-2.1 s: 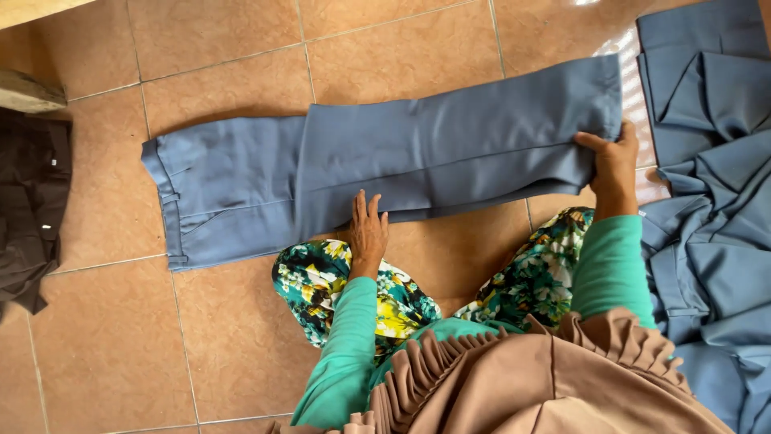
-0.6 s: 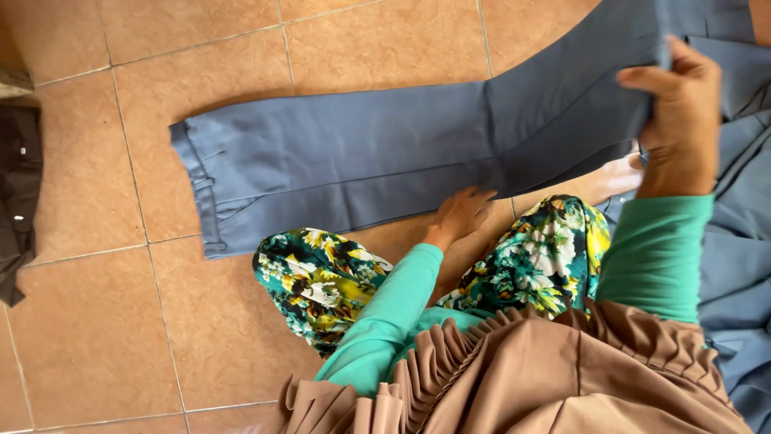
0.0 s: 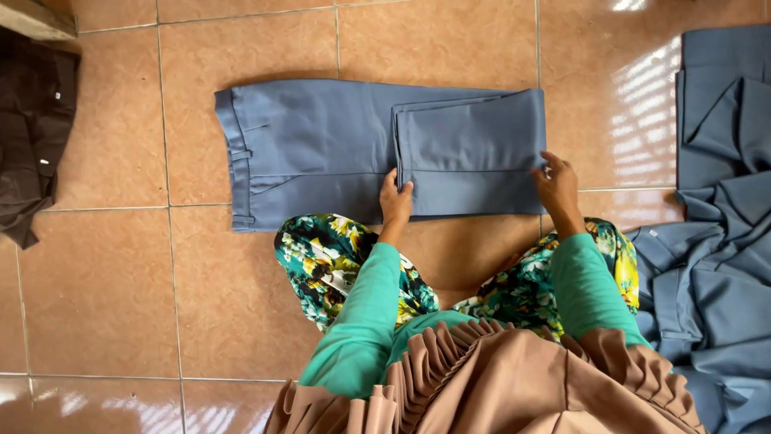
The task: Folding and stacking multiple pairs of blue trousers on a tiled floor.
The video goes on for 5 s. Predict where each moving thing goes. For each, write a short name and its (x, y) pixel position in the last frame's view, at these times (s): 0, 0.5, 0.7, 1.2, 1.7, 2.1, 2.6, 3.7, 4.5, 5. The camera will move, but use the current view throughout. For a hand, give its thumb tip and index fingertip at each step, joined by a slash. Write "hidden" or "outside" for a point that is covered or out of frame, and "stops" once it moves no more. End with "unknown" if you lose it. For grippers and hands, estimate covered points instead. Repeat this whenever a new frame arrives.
blue trousers: (383, 151) (395, 147) (444, 143) (517, 125) (505, 127) (505, 126) (461, 153) (496, 130) (451, 173) (308, 185)
left hand: (409, 182)/(395, 167) (405, 199)/(396, 174) (448, 199)/(442, 172) (439, 173)/(443, 169) (443, 166)/(436, 154) (441, 175)/(411, 165) (415, 197)/(416, 187) (418, 166)/(411, 166) (433, 224)/(415, 212) (262, 225)/(262, 210)
right hand: (533, 171)/(542, 153) (547, 171)/(552, 172) (616, 142)/(625, 144) (538, 132)/(546, 122) (516, 203)/(525, 174) (516, 212)/(531, 177) (515, 221)/(505, 188) (517, 218)/(522, 207) (537, 184)/(539, 189) (406, 108)/(401, 103)

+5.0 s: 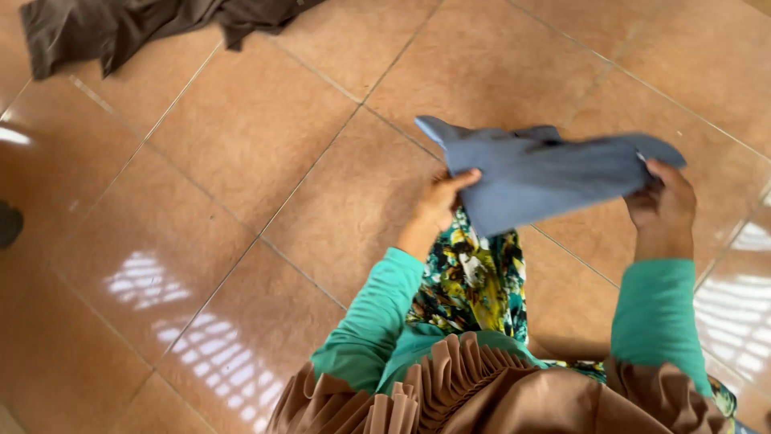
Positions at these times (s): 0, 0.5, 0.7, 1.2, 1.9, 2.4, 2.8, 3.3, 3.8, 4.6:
blue trousers: (548, 172) (341, 156) (335, 161) (333, 164) (345, 151) stops
left hand: (472, 178)/(471, 166) (310, 212)/(286, 215) (326, 237)/(301, 240) (330, 240)/(295, 229) (402, 157)/(379, 139) (494, 157)/(478, 134) (563, 210)/(557, 181) (652, 294)/(669, 269) (733, 384)/(754, 367) outside
right hand: (654, 166)/(649, 159) (426, 136)/(444, 125) (423, 144)/(435, 129) (409, 168)/(412, 149) (433, 160)/(442, 132) (518, 177)/(538, 154) (592, 239)/(622, 226) (685, 322)/(718, 324) outside outside

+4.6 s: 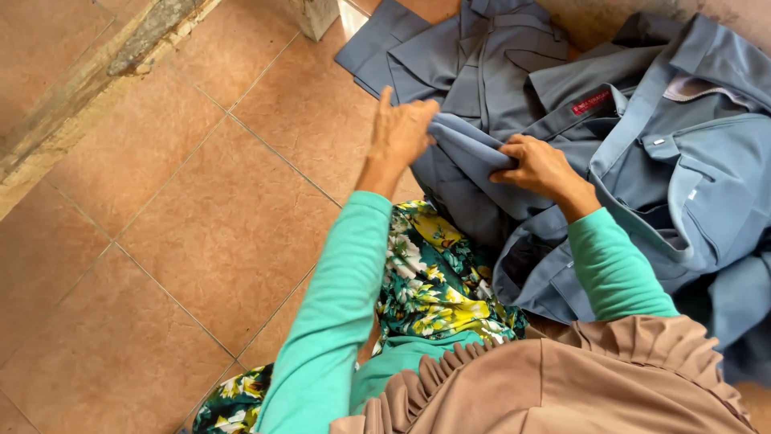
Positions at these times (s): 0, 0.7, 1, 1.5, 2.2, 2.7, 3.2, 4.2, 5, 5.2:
blue trousers: (488, 181) (390, 56) (365, 205) (370, 209) (340, 206) (358, 228) (354, 227) (271, 297) (194, 308) (178, 297)
right hand: (493, 180)/(500, 164) (402, 41)/(414, 45) (349, 231)/(346, 215) (384, 236)/(390, 233) (361, 165)/(355, 166) (369, 261)/(361, 250) (391, 277)/(380, 263) (352, 269)/(343, 269) (339, 184)/(329, 184) (327, 177)/(316, 183)

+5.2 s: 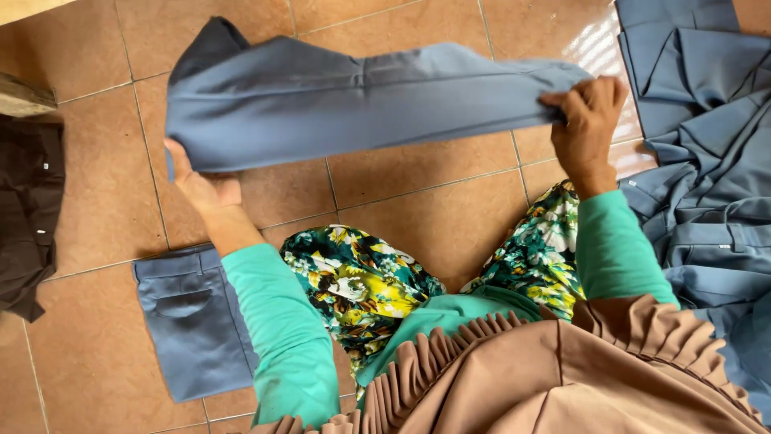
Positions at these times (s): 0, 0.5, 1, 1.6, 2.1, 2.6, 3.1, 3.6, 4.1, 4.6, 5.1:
blue trousers: (361, 106) (357, 151) (355, 154) (366, 151) (435, 143) (461, 133) (418, 140) (442, 135) (431, 154) (416, 163) (408, 168)
left hand: (167, 143)/(188, 128) (269, 200)/(250, 213) (376, 214)/(377, 198) (384, 211)/(383, 196) (426, 202)/(435, 180) (464, 172)/(468, 172) (412, 183)/(398, 161) (442, 203)/(444, 180) (361, 171)/(373, 181) (366, 215)/(343, 206) (377, 209)/(372, 217)
right hand: (553, 103)/(544, 101) (530, 179)/(523, 170) (503, 172)/(514, 168) (505, 172)/(533, 166) (647, 142)/(652, 126) (595, 101)/(618, 89) (537, 169)/(557, 149) (564, 132)/(569, 107) (407, 180)/(403, 145) (445, 241)/(447, 196) (450, 235)/(450, 188)

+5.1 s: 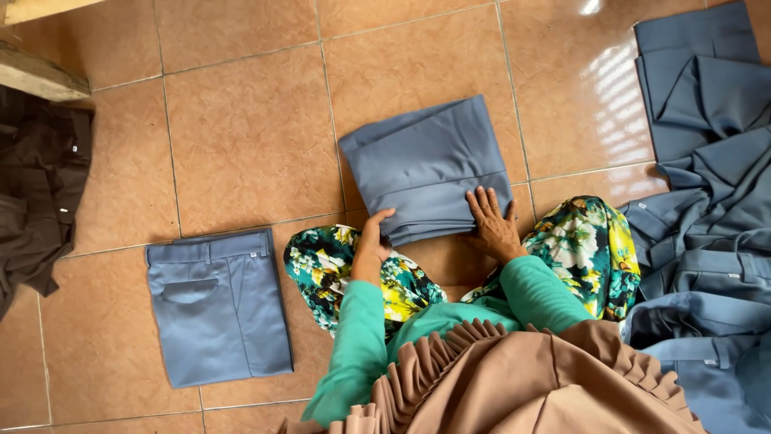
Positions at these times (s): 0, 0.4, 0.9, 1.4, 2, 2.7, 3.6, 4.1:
blue trousers: (428, 169) (377, 177) (445, 162) (440, 177) (170, 287) (192, 325) (174, 337) (174, 337)
left hand: (393, 208)/(386, 214) (389, 165)/(375, 159) (439, 225)/(442, 247) (434, 217)/(421, 218) (196, 329)/(181, 318) (259, 371)/(243, 376) (241, 298)/(207, 296) (266, 250)/(240, 240)
right hand: (463, 239)/(468, 193) (438, 229)/(436, 234) (466, 217)/(466, 219) (507, 171)/(500, 175) (259, 158)/(252, 144) (251, 262)/(257, 236) (248, 285)/(222, 267) (284, 248)/(269, 221)

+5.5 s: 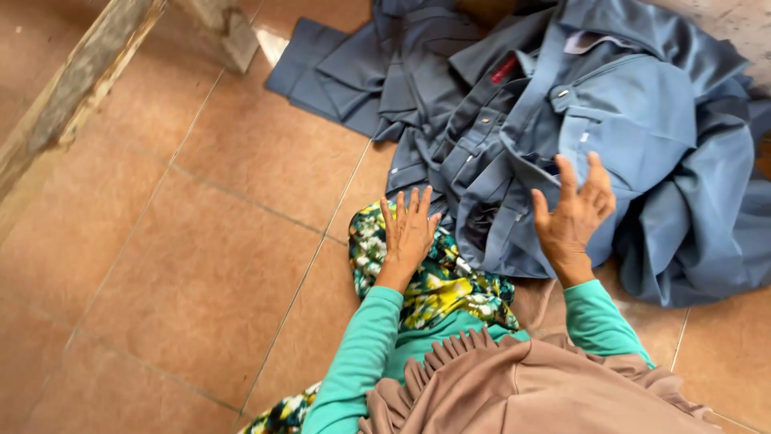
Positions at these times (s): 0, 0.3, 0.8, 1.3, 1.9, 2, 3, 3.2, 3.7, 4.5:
blue trousers: (626, 121) (590, 130) (580, 135) (574, 148) (541, 134) (535, 134) (520, 126) (496, 119) (390, 149) (269, 237)
left hand: (437, 217)/(427, 189) (468, 222)/(462, 175) (374, 183)/(384, 174) (413, 175)/(401, 173) (387, 181)/(372, 177) (381, 185)/(367, 181) (365, 157)/(361, 143) (291, 142)/(294, 132) (240, 270)/(240, 275) (248, 306)/(287, 305)
right hand: (530, 192)/(548, 158) (477, 213)/(477, 192) (392, 236)/(382, 215) (495, 127)/(487, 122) (432, 187)/(444, 170) (424, 199)/(438, 179) (512, 183)/(518, 175) (505, 163)/(510, 163) (368, 173)/(371, 176) (265, 294)/(273, 296)

